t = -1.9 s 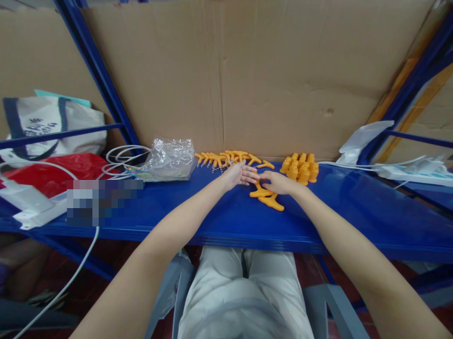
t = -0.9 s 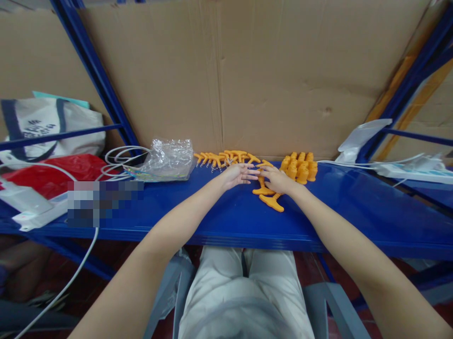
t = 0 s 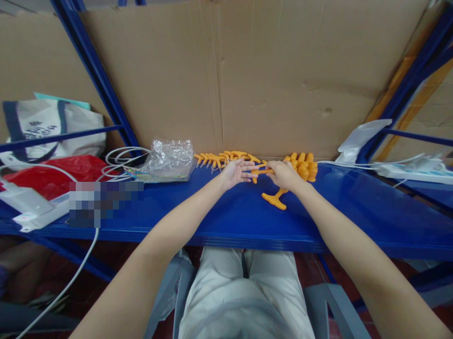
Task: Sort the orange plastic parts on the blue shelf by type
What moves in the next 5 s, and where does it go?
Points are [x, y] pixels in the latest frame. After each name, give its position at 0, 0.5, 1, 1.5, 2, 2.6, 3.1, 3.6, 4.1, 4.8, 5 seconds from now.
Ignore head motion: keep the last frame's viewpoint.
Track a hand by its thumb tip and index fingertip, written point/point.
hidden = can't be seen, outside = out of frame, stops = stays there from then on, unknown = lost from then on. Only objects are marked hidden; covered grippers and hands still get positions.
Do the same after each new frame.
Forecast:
left hand: [244, 158]/[256, 161] [257, 182]/[263, 170] [248, 174]/[258, 161] [242, 172]/[256, 154] [239, 171]/[253, 153] [249, 169]/[267, 155] [250, 175]/[260, 164] [250, 175]/[261, 163] [256, 174]/[269, 163] [243, 184]/[259, 174] [242, 187]/[256, 176]
right hand: [268, 172]/[264, 170] [265, 171]/[261, 169] [258, 172]/[254, 169] [257, 178]/[257, 175] [259, 173]/[257, 167] [263, 181]/[264, 186] [265, 177]/[264, 174] [265, 175]/[264, 172] [265, 177]/[262, 175] [262, 175]/[263, 176] [260, 176]/[261, 178]

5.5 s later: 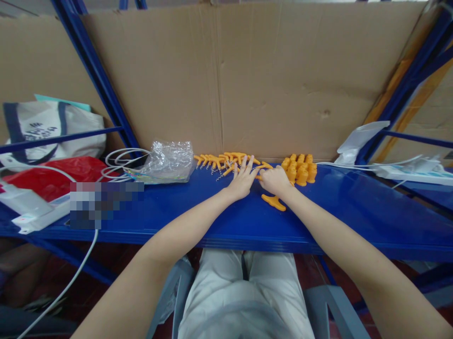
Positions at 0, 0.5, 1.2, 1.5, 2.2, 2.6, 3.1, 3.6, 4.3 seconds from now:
orange T-handle corkscrew: [258, 177] [257, 173] [256, 174] [254, 176] [254, 174] [253, 173] [252, 174] [251, 167] [249, 168]
left hand: [243, 183]/[259, 170] [247, 172]/[259, 163] [244, 181]/[257, 169] [243, 186]/[254, 175] [242, 177]/[256, 161] [242, 180]/[253, 163] [240, 179]/[253, 162] [249, 173]/[250, 161] [248, 161]/[249, 170]

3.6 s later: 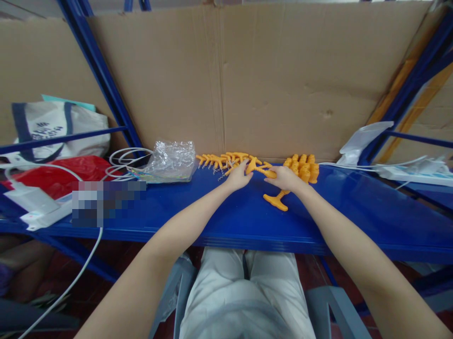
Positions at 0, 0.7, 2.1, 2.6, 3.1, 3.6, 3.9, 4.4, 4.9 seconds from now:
left hand: [251, 173]/[252, 161] [250, 161]/[251, 170] [246, 156]/[246, 165] [258, 162]/[255, 170] [257, 159]/[255, 168] [258, 165]/[254, 171] [260, 166]/[257, 172] [253, 164]/[255, 172] [249, 164]/[252, 171]

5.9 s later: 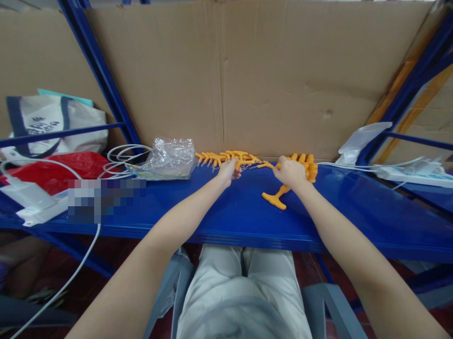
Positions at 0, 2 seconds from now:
orange T-handle corkscrew: [240, 164] [253, 159]
left hand: [236, 158]/[239, 163] [255, 152]/[255, 150]

